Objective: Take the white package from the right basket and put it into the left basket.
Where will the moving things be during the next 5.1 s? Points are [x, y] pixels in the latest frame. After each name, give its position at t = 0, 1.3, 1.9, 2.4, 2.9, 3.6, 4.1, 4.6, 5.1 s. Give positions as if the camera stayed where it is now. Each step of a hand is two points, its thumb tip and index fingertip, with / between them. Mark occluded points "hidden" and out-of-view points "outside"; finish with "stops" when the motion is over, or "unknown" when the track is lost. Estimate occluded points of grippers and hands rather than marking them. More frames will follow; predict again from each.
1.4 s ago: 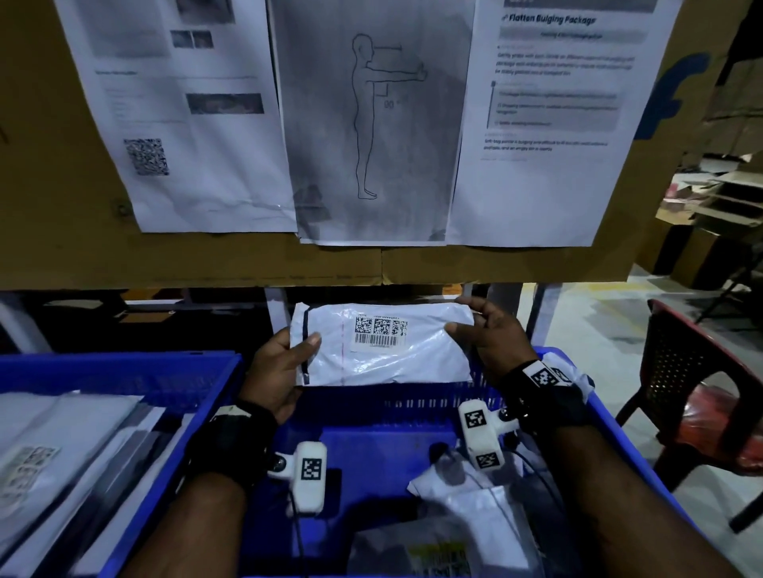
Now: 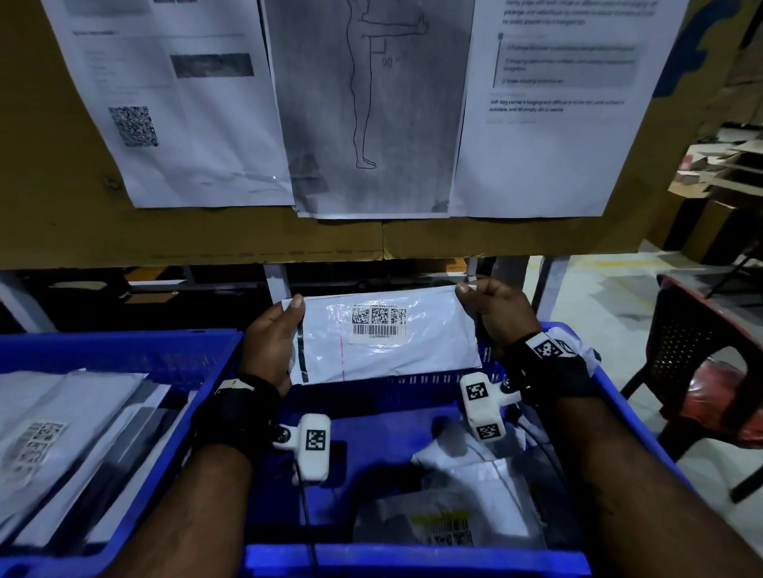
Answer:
white package with black stripe: [384, 336] [124, 365] [112, 439] [102, 471] [108, 479] [131, 462] stops
white package with yellow-marked label: [423, 522] [423, 522] [423, 522] [423, 522] [423, 522] [423, 522] [423, 522] [433, 513] [421, 368]
left hand: [301, 301]/[315, 301] [119, 343]/[112, 309] [101, 430]/[121, 411] unknown
right hand: [455, 286]/[455, 297] [195, 333]/[215, 288] [171, 399]/[168, 401] [148, 411]/[167, 405] [147, 400]/[172, 395] [284, 365]/[291, 367] [424, 461]/[427, 448] [434, 490]/[425, 462] [435, 347]/[444, 346]

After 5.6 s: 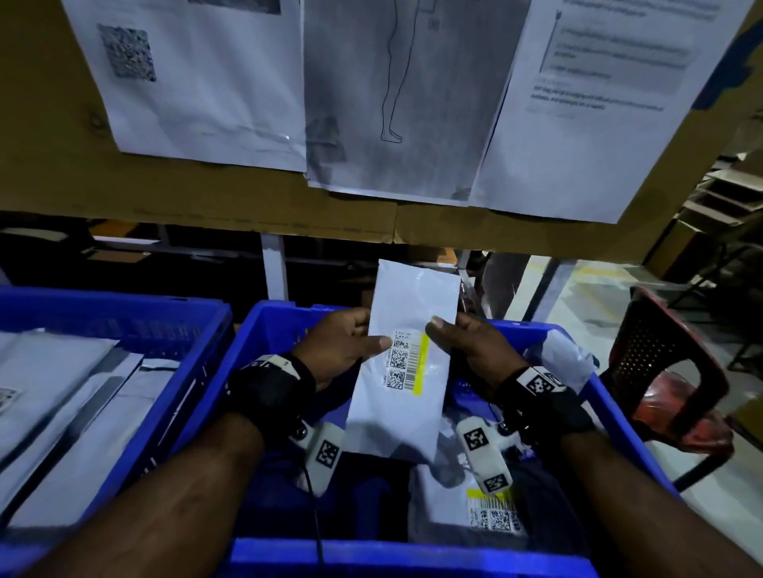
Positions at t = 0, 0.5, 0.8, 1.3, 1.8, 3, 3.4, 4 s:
white package with yellow-marked label: [403, 361] [403, 331] [394, 299] [418, 318] [427, 320] [44, 402] [85, 438] [106, 441]
left hand: [386, 344]/[392, 323] [383, 332]/[388, 311] [369, 308]/[375, 289] [355, 319]/[352, 299] [356, 324]/[352, 319] outside outside/[1, 493] outside/[5, 505]
right hand: [426, 324]/[418, 322] [430, 317]/[424, 323] [426, 338]/[426, 324] [483, 299]/[479, 291] [481, 296]/[481, 298] [177, 301]/[161, 306] [172, 342]/[178, 334] [187, 354]/[196, 338]

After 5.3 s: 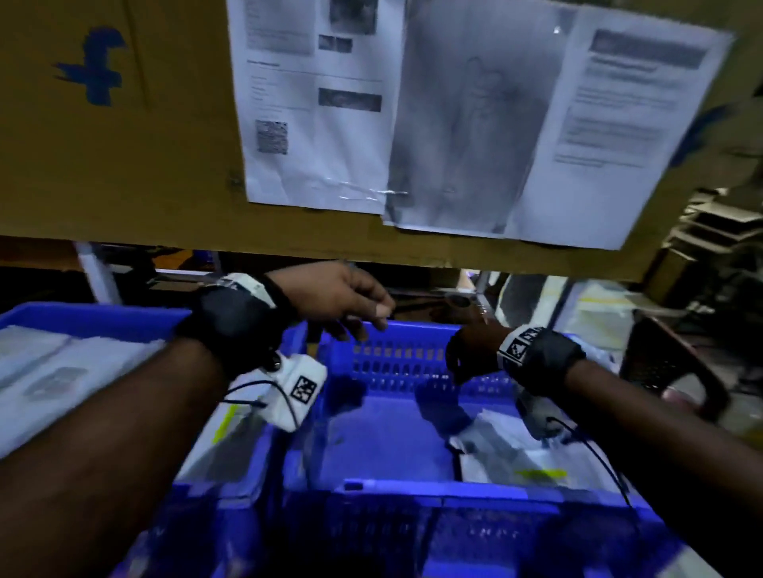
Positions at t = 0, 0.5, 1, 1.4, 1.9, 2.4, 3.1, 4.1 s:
white package with yellow label and black stripe: [531, 474] [531, 474] [495, 425] [467, 377] [457, 363] [455, 358] [466, 314] [377, 313]
left hand: [381, 313]/[390, 312] [446, 371]/[449, 373] [465, 382]/[447, 359] [435, 349]/[434, 345] [409, 324]/[412, 329] [409, 315]/[410, 322] [420, 325]/[402, 319] [300, 336]/[304, 325]

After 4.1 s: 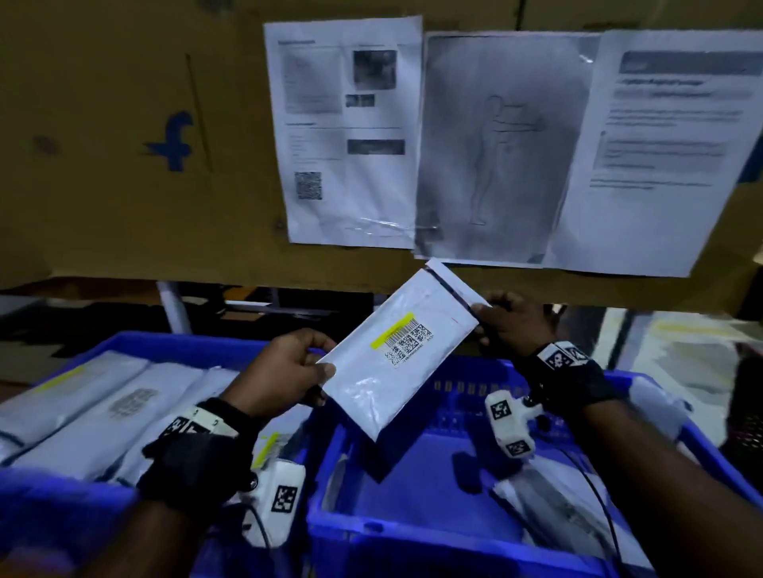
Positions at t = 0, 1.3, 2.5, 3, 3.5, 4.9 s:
white package with yellow label and black stripe: [402, 347] [275, 445] [273, 439] stops
bulging white package with barcode: [558, 507] [558, 507] [558, 507] [558, 507] [564, 487] [486, 363]
left hand: [331, 367]/[334, 356] [224, 484]/[234, 490] [262, 426]/[264, 408] [474, 379]/[473, 368] [486, 440]/[468, 448] [462, 344]/[464, 337]
right hand: [473, 306]/[479, 306] [323, 365]/[334, 369] [466, 364]/[469, 375] [542, 497]/[572, 499] [543, 493]/[539, 460] [496, 406]/[494, 387]

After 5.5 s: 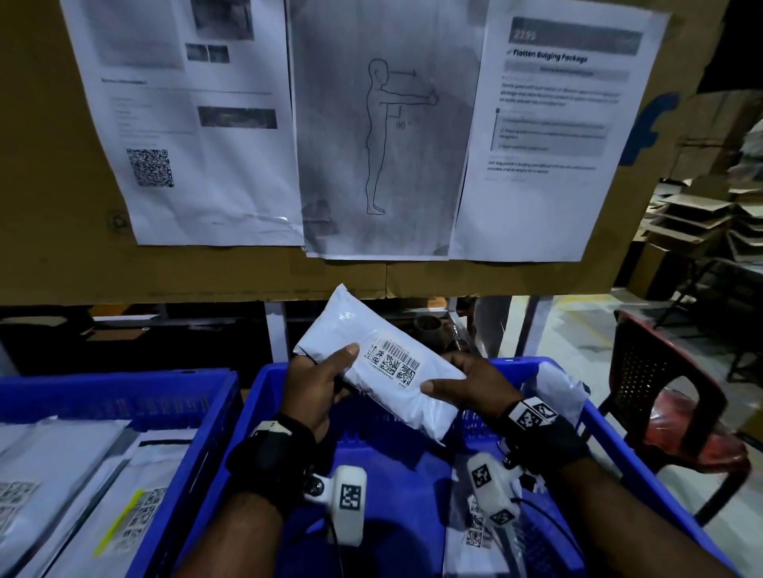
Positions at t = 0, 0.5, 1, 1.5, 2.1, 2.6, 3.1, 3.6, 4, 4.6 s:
bulging white package with barcode: [381, 364] [383, 365] [403, 390] [408, 395] [367, 371] [250, 405] [80, 459] [108, 514] [103, 537] [92, 554]
left hand: [354, 349]/[352, 337] [354, 348]/[351, 338] [346, 346]/[319, 330] [420, 396]/[408, 365] [381, 354]/[371, 341] [240, 419]/[250, 399] [40, 477]/[47, 430] [62, 547]/[86, 488] outside/[104, 500] outside/[78, 563]
right hand: [419, 391]/[425, 372] [420, 389]/[429, 371] [443, 384]/[446, 364] [446, 331]/[444, 309] [402, 291]/[400, 285] [313, 301]/[328, 301] [180, 358]/[176, 343] [190, 416]/[192, 403] [155, 457]/[166, 436] [130, 550]/[162, 505]

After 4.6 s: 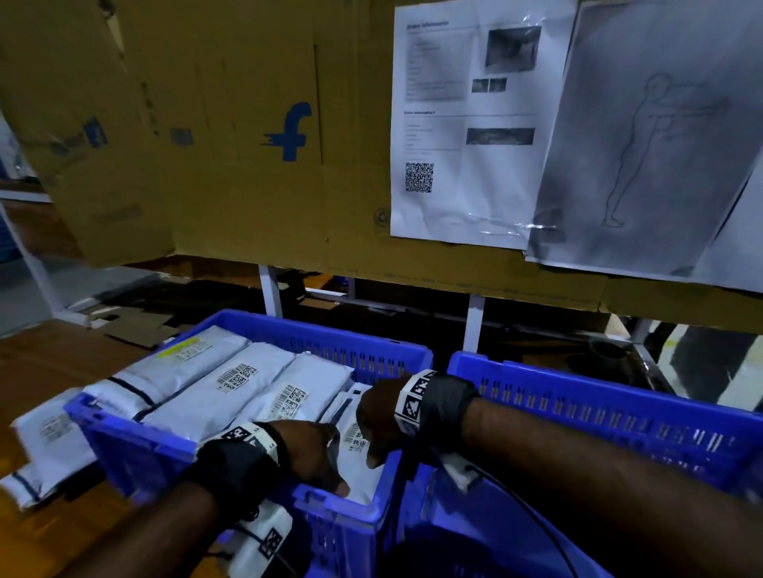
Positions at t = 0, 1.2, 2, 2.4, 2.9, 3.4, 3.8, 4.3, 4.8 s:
bulging white package with barcode: [358, 450] hidden hidden [385, 439] stops
crumpled white package with barcode: hidden hidden outside [643, 420] [631, 424] [603, 416] [579, 440] [580, 431] [564, 418]
left hand: [349, 496]/[334, 455] [557, 379]/[550, 361] [643, 447]/[626, 429] [645, 415]/[635, 403] [640, 437]/[624, 417] [607, 410]/[606, 398] [556, 362]/[558, 373] [527, 353]/[528, 368] [503, 348]/[505, 358]
right hand: [370, 459]/[387, 436] [666, 397]/[664, 381] outside [701, 365]/[702, 344] [656, 353]/[639, 340] [606, 362]/[604, 351] [570, 391]/[555, 372] [568, 383]/[564, 379] [574, 397]/[561, 387]

